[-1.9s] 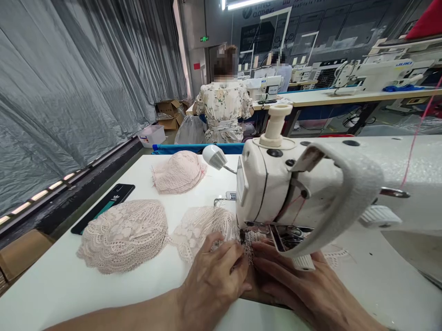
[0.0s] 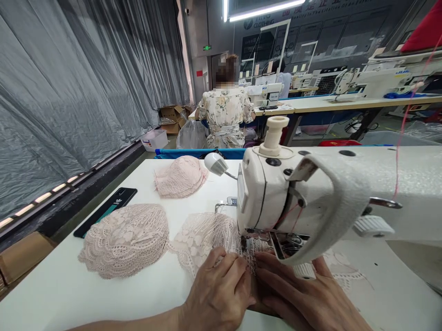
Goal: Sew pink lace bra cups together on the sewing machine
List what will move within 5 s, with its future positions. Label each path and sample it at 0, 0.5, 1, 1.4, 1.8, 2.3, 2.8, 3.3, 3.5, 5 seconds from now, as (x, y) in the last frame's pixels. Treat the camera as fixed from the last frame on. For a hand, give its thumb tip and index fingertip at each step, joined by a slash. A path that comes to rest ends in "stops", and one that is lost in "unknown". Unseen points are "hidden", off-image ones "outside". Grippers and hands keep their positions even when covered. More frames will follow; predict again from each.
pink lace bra cup: (211, 240) (211, 241) (212, 241) (211, 241) (211, 241) (211, 241) (211, 241) (212, 241) (211, 240) (205, 226)
left hand: (256, 285)/(254, 271) (258, 286)/(256, 273) (256, 286)/(253, 275) (258, 286)/(254, 276) (257, 285)/(254, 276) (253, 277)/(256, 271) (256, 279)/(255, 275) (251, 275)/(256, 274) (253, 276)/(255, 275) (237, 258)/(238, 249)
right hand: (263, 287)/(255, 272) (263, 289)/(256, 275) (264, 290)/(255, 273) (262, 289)/(255, 272) (264, 289)/(255, 271) (264, 285)/(256, 271) (265, 288)/(256, 274) (267, 295)/(255, 279) (266, 296)/(255, 287) unknown

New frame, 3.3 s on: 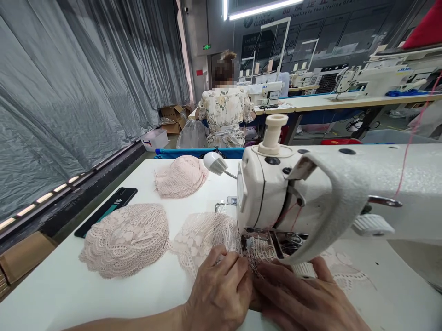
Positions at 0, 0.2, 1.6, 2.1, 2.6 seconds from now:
pink lace bra cup: (211, 240) (211, 239) (205, 226) (264, 309) (246, 297)
left hand: (251, 274)/(255, 273) (253, 275)/(254, 274) (236, 257)/(238, 248) (237, 302)/(245, 286) (230, 269)/(233, 279)

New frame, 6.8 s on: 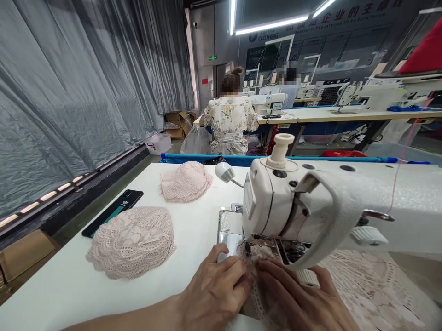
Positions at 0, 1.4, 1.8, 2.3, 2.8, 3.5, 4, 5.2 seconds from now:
pink lace bra cup: (257, 280) (257, 273) (261, 285) (264, 287) outside outside (248, 328) (252, 281)
left hand: (248, 279)/(248, 283) (251, 273)/(257, 270) (258, 286)/(256, 285) (267, 302)/(268, 285) outside (257, 329)/(254, 299) (252, 291)/(236, 299) (248, 266)/(241, 272)
right hand: (269, 326)/(259, 273) (262, 316)/(257, 269) (261, 322)/(254, 270) (267, 329)/(258, 285) (309, 294)/(311, 299) (265, 302)/(268, 316) (284, 308)/(265, 293) (273, 330)/(258, 281)

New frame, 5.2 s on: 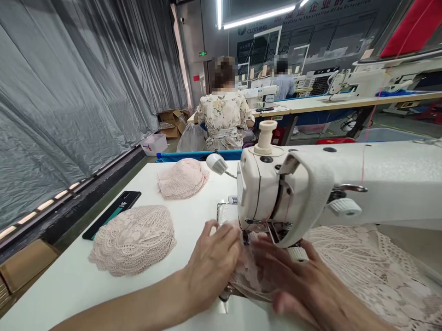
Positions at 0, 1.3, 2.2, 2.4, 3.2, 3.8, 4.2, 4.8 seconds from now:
pink lace bra cup: (250, 265) (251, 256) (253, 256) (253, 255) (249, 253) (237, 229) stops
left hand: (246, 252)/(239, 258) (225, 283)/(245, 274) (252, 292)/(253, 302) (248, 290)/(250, 305) (249, 282)/(249, 292) (246, 256)/(248, 255) (242, 261)/(244, 262) (237, 258)/(239, 255)
right hand: (271, 306)/(257, 265) (279, 284)/(269, 290) (288, 302)/(266, 309) (289, 298)/(265, 312) (290, 326)/(262, 306) (260, 289)/(249, 242) (267, 307)/(253, 263) (266, 290)/(258, 256)

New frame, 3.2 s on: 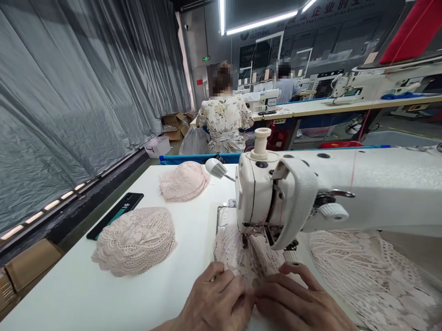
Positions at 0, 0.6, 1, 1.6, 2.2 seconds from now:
pink lace bra cup: (247, 257) (236, 232) (237, 234) (236, 233) (221, 233)
left hand: (246, 286)/(247, 297) (244, 260)/(247, 259) (241, 265)/(242, 266) (236, 262)/(238, 259) (227, 259)/(228, 266)
right hand: (285, 330)/(260, 311) (257, 293)/(248, 246) (264, 312)/(251, 267) (264, 295)/(257, 260) (256, 301)/(250, 265)

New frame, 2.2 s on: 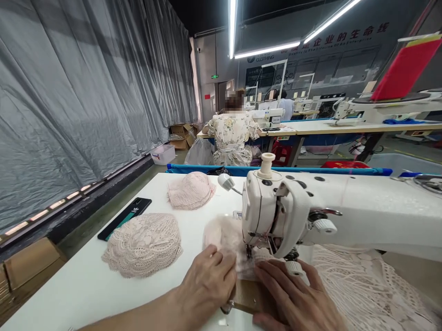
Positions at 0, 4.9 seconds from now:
pink lace bra cup: (228, 241) (220, 236)
left hand: (233, 266)/(233, 274) (251, 276)/(250, 280)

